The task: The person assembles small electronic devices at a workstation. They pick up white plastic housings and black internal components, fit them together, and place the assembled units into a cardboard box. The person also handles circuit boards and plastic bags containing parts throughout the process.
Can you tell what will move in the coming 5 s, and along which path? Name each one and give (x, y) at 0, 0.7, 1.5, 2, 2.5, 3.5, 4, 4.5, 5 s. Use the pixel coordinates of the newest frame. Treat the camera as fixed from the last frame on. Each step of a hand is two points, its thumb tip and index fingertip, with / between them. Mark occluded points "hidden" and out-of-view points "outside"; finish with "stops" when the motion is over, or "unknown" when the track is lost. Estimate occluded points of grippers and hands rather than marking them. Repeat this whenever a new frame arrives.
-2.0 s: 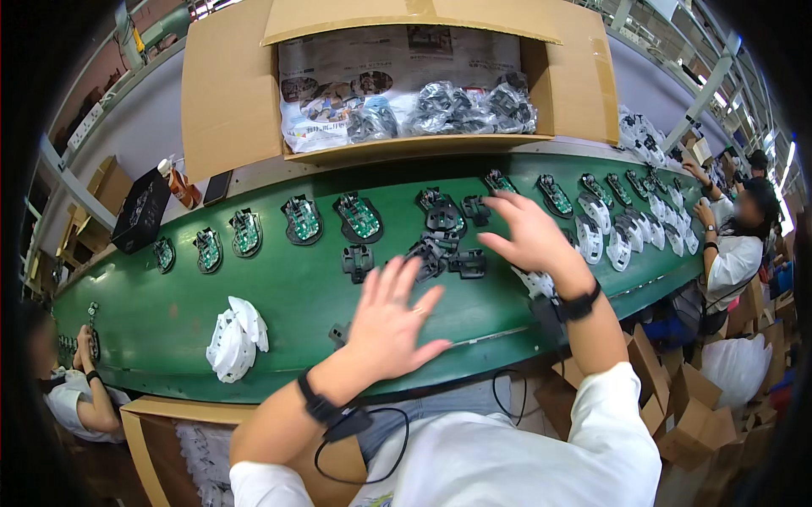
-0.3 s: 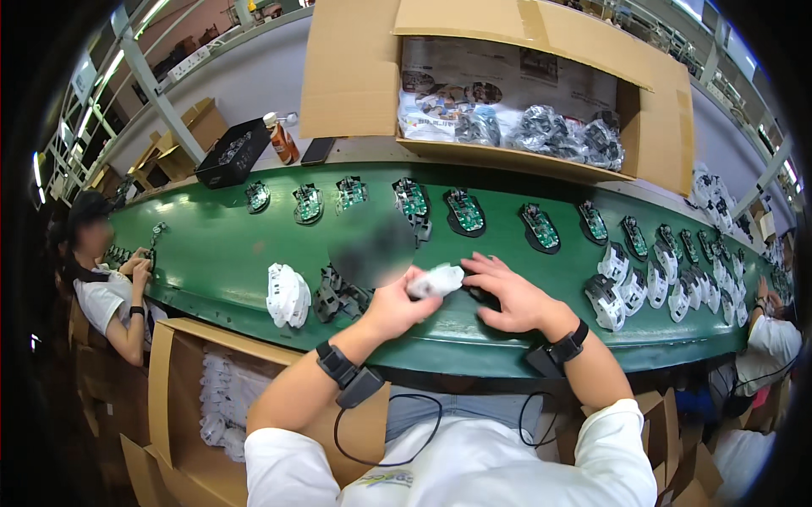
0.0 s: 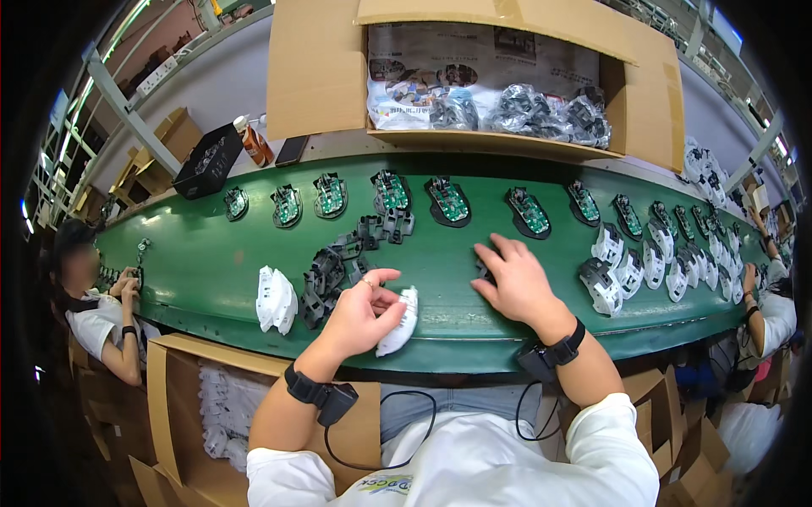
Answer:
white mouse housing: (400, 322) (414, 298) (405, 305) (392, 313) (538, 274) stops
black plastic insert: (486, 270) (440, 297) (425, 295) (420, 314) (462, 293) (544, 249) stops
white mouse housing: (282, 300) (282, 300) (282, 300) (282, 300) (282, 300) (329, 242) (413, 297) (388, 288) (390, 287)
black plastic insert: hidden hidden hidden hidden hidden (374, 266) (440, 279) (405, 281) (402, 278)
left hand: (406, 305)/(397, 288) (398, 292)/(411, 280) (430, 309)/(411, 288) (408, 306)/(401, 304) (274, 263)/(254, 257) (339, 251)/(336, 234) (427, 309)/(422, 274) (399, 291)/(388, 264) (408, 293)/(400, 270)
right hand: (479, 286)/(480, 250) (439, 323)/(435, 274) (421, 321)/(423, 282) (427, 323)/(420, 307) (478, 242)/(479, 216) (386, 274)/(374, 242) (452, 285)/(442, 249) (421, 312)/(419, 264) (413, 312)/(412, 268)

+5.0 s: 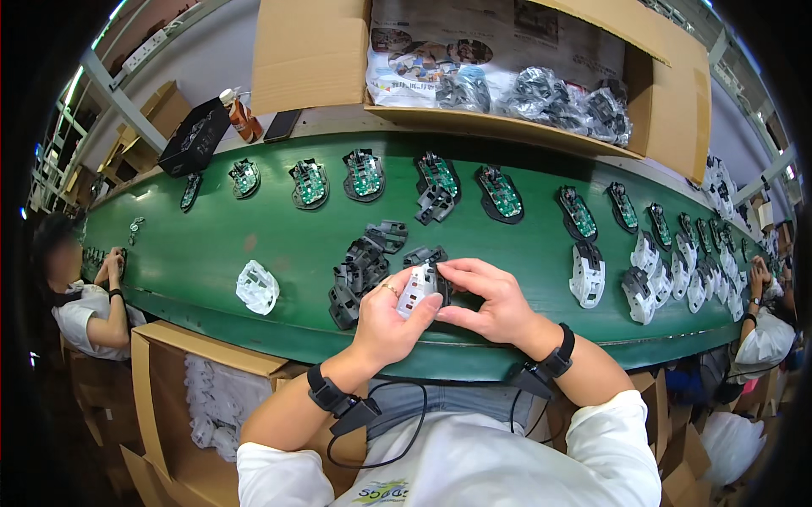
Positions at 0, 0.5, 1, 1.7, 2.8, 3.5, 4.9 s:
white mouse housing: (417, 290) (427, 308) (441, 301) (542, 279) stops
black plastic insert: (440, 285) (444, 296) (455, 279) (554, 255) stops
white mouse housing: (258, 288) (258, 288) (258, 288) (301, 252) (383, 297) (384, 300) (513, 265)
black plastic insert: hidden (417, 264) (417, 264) (463, 253) (407, 287) (406, 301) (516, 242)
left hand: (436, 296)/(425, 268) (445, 319)/(430, 286) (413, 287)/(402, 253) (304, 268)/(295, 237) (405, 306)/(392, 271) (395, 302)/(393, 280) (272, 163)/(260, 148)
right hand: (441, 318)/(440, 267) (434, 326)/(431, 281) (467, 280)/(464, 275) (479, 246)/(481, 242) (404, 328)/(407, 250) (394, 322)/(397, 279) (422, 284)/(439, 236)

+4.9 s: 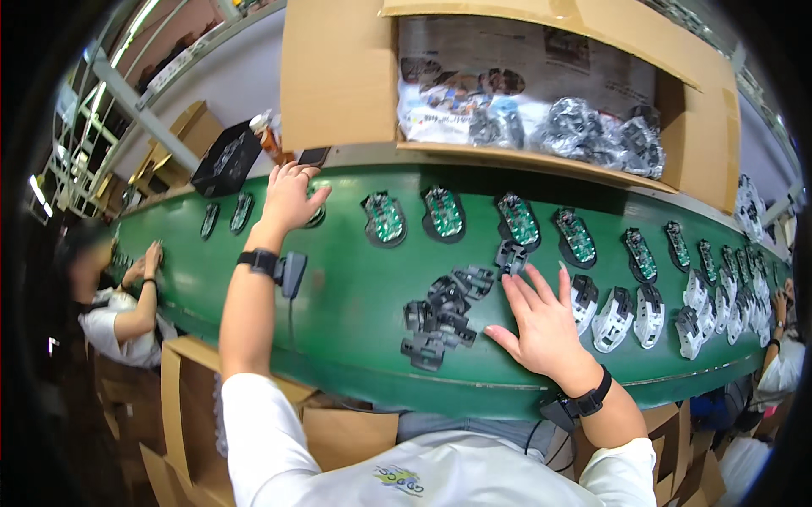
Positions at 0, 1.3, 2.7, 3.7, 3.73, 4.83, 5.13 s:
pile of black plastic inserts: (441, 317) (368, 336) (380, 322) (379, 318) (379, 319) (372, 304) (386, 310)
stack of white mouse housings: hidden (247, 450) (239, 446) (237, 436) (236, 434) (187, 266) (187, 273)
left hand: (326, 189)/(313, 171) (274, 412)/(238, 423) (272, 427)/(244, 434) (266, 419)/(239, 423) (268, 419)/(240, 423) (204, 281)/(179, 252) (211, 288)/(196, 274)
right hand: (490, 328)/(509, 279) (414, 341)/(394, 280) (426, 327)/(410, 283) (422, 324)/(409, 281) (422, 325)/(408, 282) (421, 338)/(410, 294) (433, 322)/(417, 283)

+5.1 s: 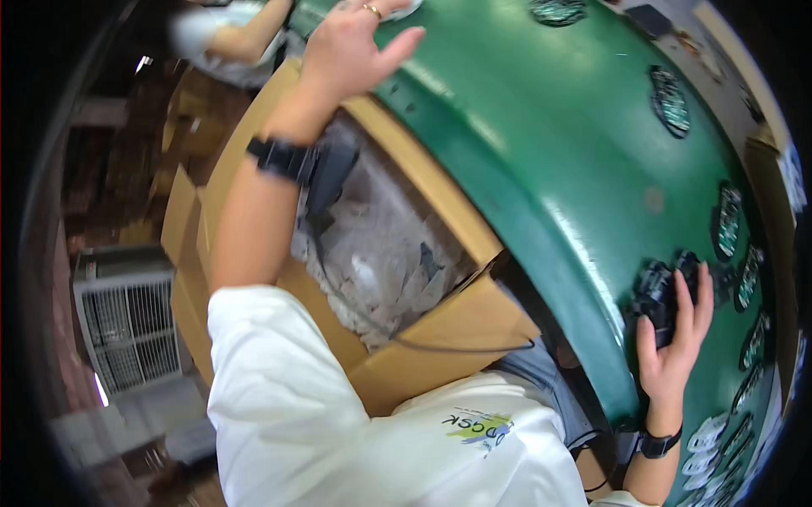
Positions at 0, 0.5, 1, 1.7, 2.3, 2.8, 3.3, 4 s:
pile of black plastic inserts: (664, 294) (663, 291) (656, 289) (654, 288) (667, 291) (669, 319) (673, 314) (681, 359)
bunch of white mouse housings: (374, 279) (386, 285) (374, 287) (360, 289) (394, 261) hidden hidden (468, 49)
left hand: (409, 37)/(394, 8) (400, 235)/(366, 229) (402, 258)/(382, 252) (364, 262)/(357, 246) (398, 286)/(364, 230) (415, 266)/(410, 221) (394, 249)/(393, 215) (465, 102)/(494, 59)
right hand: (649, 321)/(678, 276) (655, 312)/(680, 266) (635, 313)/(669, 268) (638, 314)/(671, 271) (658, 315)/(684, 270) (638, 342)/(678, 301) (639, 338)/(680, 302) (660, 377)/(697, 339)

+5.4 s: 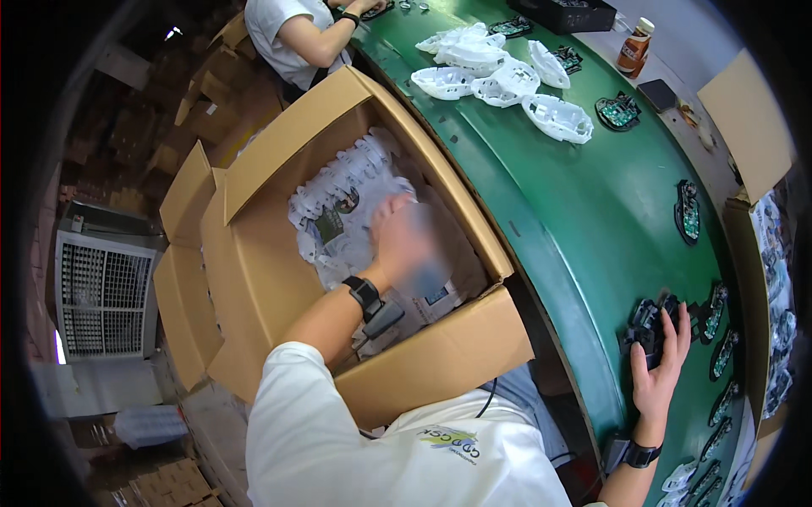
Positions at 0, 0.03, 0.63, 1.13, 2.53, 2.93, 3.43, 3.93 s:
pile of black plastic inserts: (651, 328) (652, 328) (651, 327) (652, 320) (674, 361) (674, 361) (659, 263) (629, 222)
handful of white mouse housings: (403, 209) (403, 207) (374, 186) (522, 129) (475, 128) stops
white mouse housing: hidden hidden hidden hidden (581, 430) (654, 418) (655, 272) (662, 353)
black plastic insert: hidden hidden hidden hidden (665, 382) (684, 389) (679, 383) (673, 377)
left hand: (422, 235)/(411, 197) (415, 224)/(400, 185) (396, 210)/(357, 168) (520, 154)/(553, 100) (549, 438)/(585, 407) (622, 403)/(669, 383) (617, 268)/(659, 220) (634, 361)/(656, 319)
right hand: (640, 350)/(665, 313) (640, 350)/(664, 313) (632, 347)/(661, 312) (637, 339)/(664, 304) (646, 391)/(677, 369) (666, 390)/(699, 365) (627, 280)/(647, 233) (647, 387)/(685, 353)

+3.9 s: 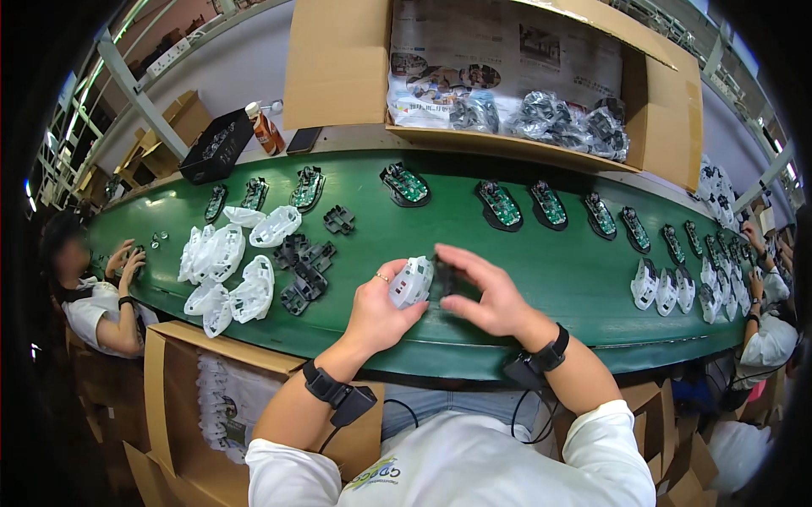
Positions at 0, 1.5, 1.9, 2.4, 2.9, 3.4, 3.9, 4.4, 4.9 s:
white mouse housing: (411, 283) (471, 282) (491, 268) stops
black plastic insert: (443, 279) (490, 255) (502, 245) stops
white mouse housing: (252, 289) (252, 289) (261, 271) (370, 264) (372, 285) (369, 295) (401, 291) (482, 251) (482, 251)
black plastic insert: hidden hidden (315, 271) (411, 286) (392, 278) (387, 285) (408, 269) (490, 228) (490, 228)
white mouse housing: hidden hidden hidden (260, 285) (260, 285) (260, 285) (260, 285) (261, 272) (359, 282)
black plastic insert: (297, 298) (297, 298) (297, 298) (297, 298) (297, 298) (297, 298) (297, 298) (301, 292) (396, 286)
left hand: (425, 303)/(407, 265) (337, 282)/(322, 254) (264, 288)/(248, 257) (369, 288)/(366, 256) (376, 291)/(370, 266) (391, 292)/(380, 281) (372, 266)/(359, 252) (263, 280)/(249, 265) (364, 273)/(364, 261)
right hand: (446, 305)/(441, 253) (500, 255)/(505, 242) (327, 289)/(310, 276) (428, 288)/(438, 259) (397, 307)/(395, 253) (384, 313)/(391, 274) (426, 263)/(431, 265) (301, 305)/(297, 286) (398, 307)/(397, 266)

